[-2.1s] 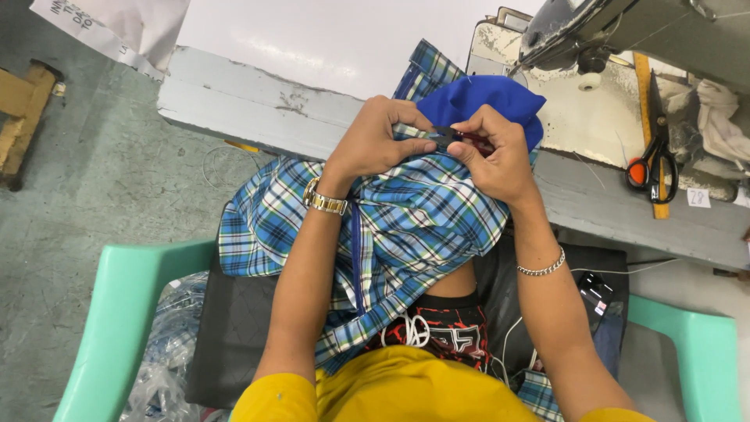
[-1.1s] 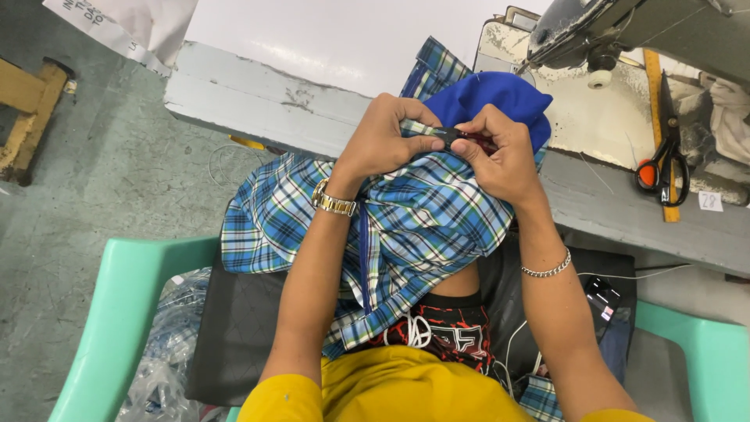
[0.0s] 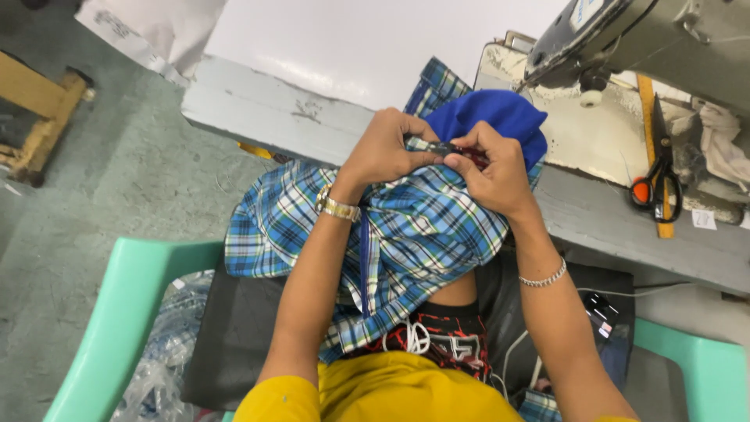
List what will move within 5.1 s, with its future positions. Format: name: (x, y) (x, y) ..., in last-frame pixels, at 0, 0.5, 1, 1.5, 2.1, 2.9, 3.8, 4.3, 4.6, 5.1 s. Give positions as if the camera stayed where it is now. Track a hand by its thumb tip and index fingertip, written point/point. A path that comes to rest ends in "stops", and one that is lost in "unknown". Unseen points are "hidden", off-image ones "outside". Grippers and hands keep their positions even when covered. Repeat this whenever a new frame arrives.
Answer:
blue plaid garment with blue pocket lining: (395, 227) (397, 230) (396, 234) (389, 231) (396, 230) (400, 240) (369, 297) (356, 342) (375, 224) (378, 274)
small red thread snips: (457, 151) (457, 153) (459, 152) (472, 144) (487, 135) (475, 174) (536, 234) (716, 329) (534, 205) (556, 232)
left hand: (444, 159)/(445, 148) (445, 162)/(446, 153) (446, 168)/(445, 158) (306, 98)/(293, 40) (416, 155)/(409, 148) (427, 171)/(405, 170) (331, 199)/(322, 180) unknown
right hand: (446, 158)/(457, 149) (446, 157)/(459, 152) (442, 162)/(456, 148) (484, 138)/(486, 134) (460, 139)/(476, 140) (447, 188)/(458, 175) (485, 251)/(505, 247) (600, 333)/(648, 314) (494, 211)/(528, 226) (511, 240)/(522, 230)

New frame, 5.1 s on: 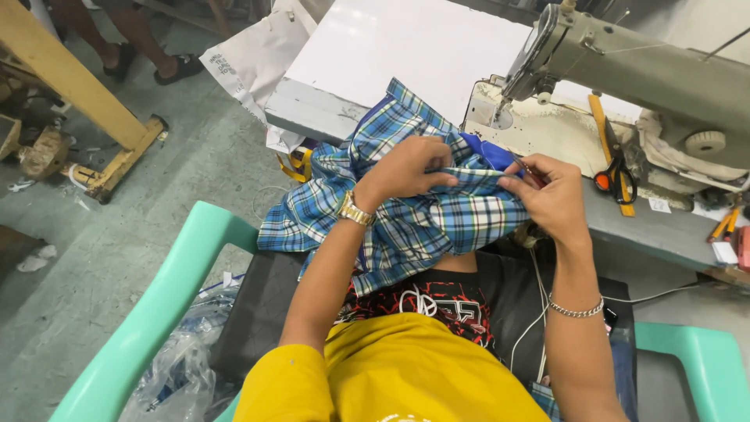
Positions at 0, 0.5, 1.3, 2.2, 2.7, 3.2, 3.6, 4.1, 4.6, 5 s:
blue plaid garment with blue pocket lining: (398, 211) (417, 209) (432, 191) (421, 175) (416, 174) (414, 178) stops
small red thread snips: (527, 171) (570, 149) (537, 138) (504, 122) (487, 133) (482, 148) (480, 156) stops
left hand: (457, 184)/(444, 174) (448, 127)/(433, 123) (480, 104)/(476, 110) (465, 128)/(461, 134) (460, 140)/(449, 147) (456, 143)/(464, 144) stops
right hand: (497, 183)/(503, 172) (528, 153)/(541, 148) (508, 147)/(535, 156) (500, 120)/(497, 144) (490, 128)/(488, 134) (481, 144)/(482, 148) (471, 155)/(478, 155) stops

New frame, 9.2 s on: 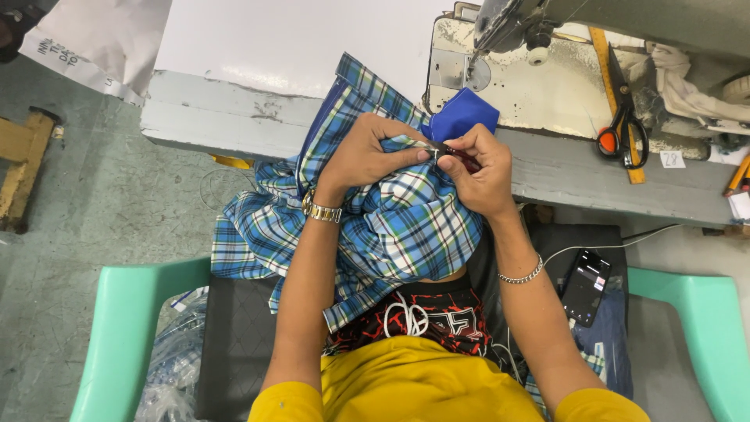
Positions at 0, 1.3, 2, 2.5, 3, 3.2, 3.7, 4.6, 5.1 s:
left hand: (433, 152)/(438, 145) (433, 155)/(435, 151) (433, 153)/(435, 147) (433, 152)/(433, 151) (436, 155)/(434, 155) (437, 157)/(435, 157) (438, 159)/(436, 158) (439, 163)/(439, 160) (444, 166)/(441, 162)

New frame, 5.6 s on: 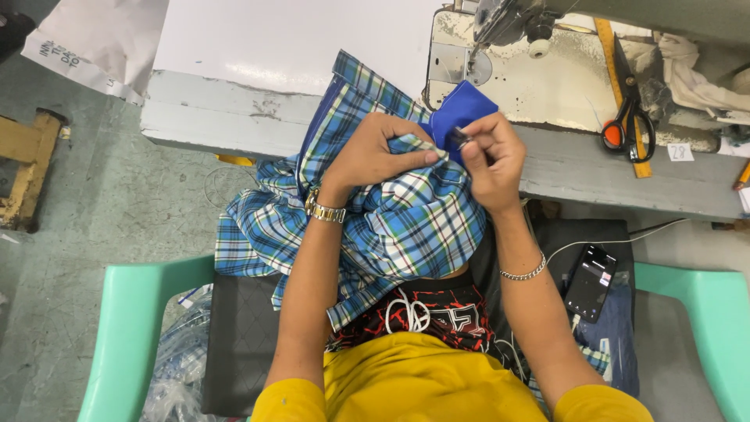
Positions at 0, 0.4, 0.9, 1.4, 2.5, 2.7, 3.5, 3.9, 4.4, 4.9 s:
blue plaid garment with blue pocket lining: (370, 205) (369, 214) (367, 237) (366, 214) (363, 201) stops
small red thread snips: (468, 140) (489, 149) (483, 203) (444, 133) (431, 140) (430, 140) (440, 143) (444, 141) (437, 142) (434, 142)
left hand: (442, 156)/(440, 152) (407, 150)/(404, 146) (426, 193)/(425, 186) (427, 137)/(425, 133) (416, 145)/(413, 144) (416, 144)/(411, 146) (414, 142)/(404, 146) (415, 135)/(412, 139) (415, 143)/(413, 145) (416, 144)/(412, 148)
right hand: (471, 144)/(467, 132) (449, 160)/(458, 128) (467, 199)/(473, 197) (436, 130)/(441, 131) (420, 141)/(424, 138) (419, 140)/(426, 138) (418, 142)/(426, 143) (430, 140)/(432, 140) (424, 145)/(432, 140) (423, 144)/(431, 143)

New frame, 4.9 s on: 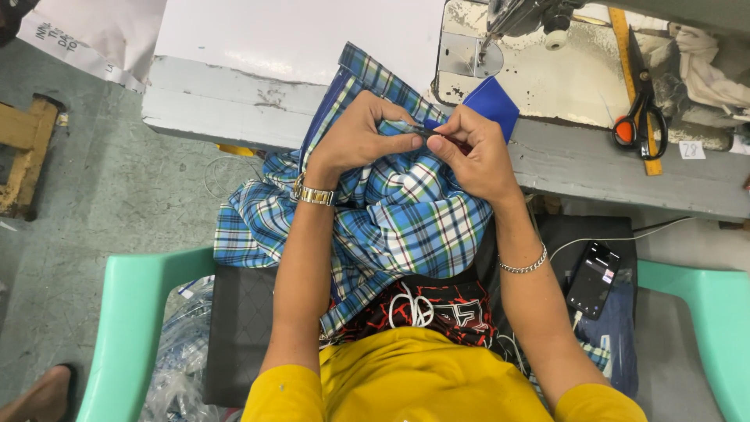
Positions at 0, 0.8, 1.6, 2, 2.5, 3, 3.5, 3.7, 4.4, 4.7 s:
blue plaid garment with blue pocket lining: (371, 195) (370, 196) (368, 195) (368, 195) (368, 195) (369, 199) (373, 226) (375, 239) (413, 238) (413, 216)
small red thread snips: (442, 136) (439, 135) (439, 136) (436, 137) (433, 138) (470, 126) (483, 170) (504, 197) (575, 186) (526, 124)
left hand: (425, 138)/(420, 142) (425, 139)/(418, 143) (425, 139)/(423, 142) (427, 142)/(424, 145) (423, 145)/(428, 138) (427, 146)/(421, 145) (412, 172)/(412, 174) (411, 208)/(412, 200) (480, 184)/(483, 176) (462, 143)/(460, 137)
right hand: (431, 137)/(438, 137) (427, 138)/(436, 137) (424, 139)/(434, 136) (422, 141)/(433, 137) (420, 142)/(433, 138) (460, 121)/(457, 118) (448, 187)/(455, 162) (463, 205)/(472, 206) (538, 183)/(547, 187) (529, 135)/(526, 129)

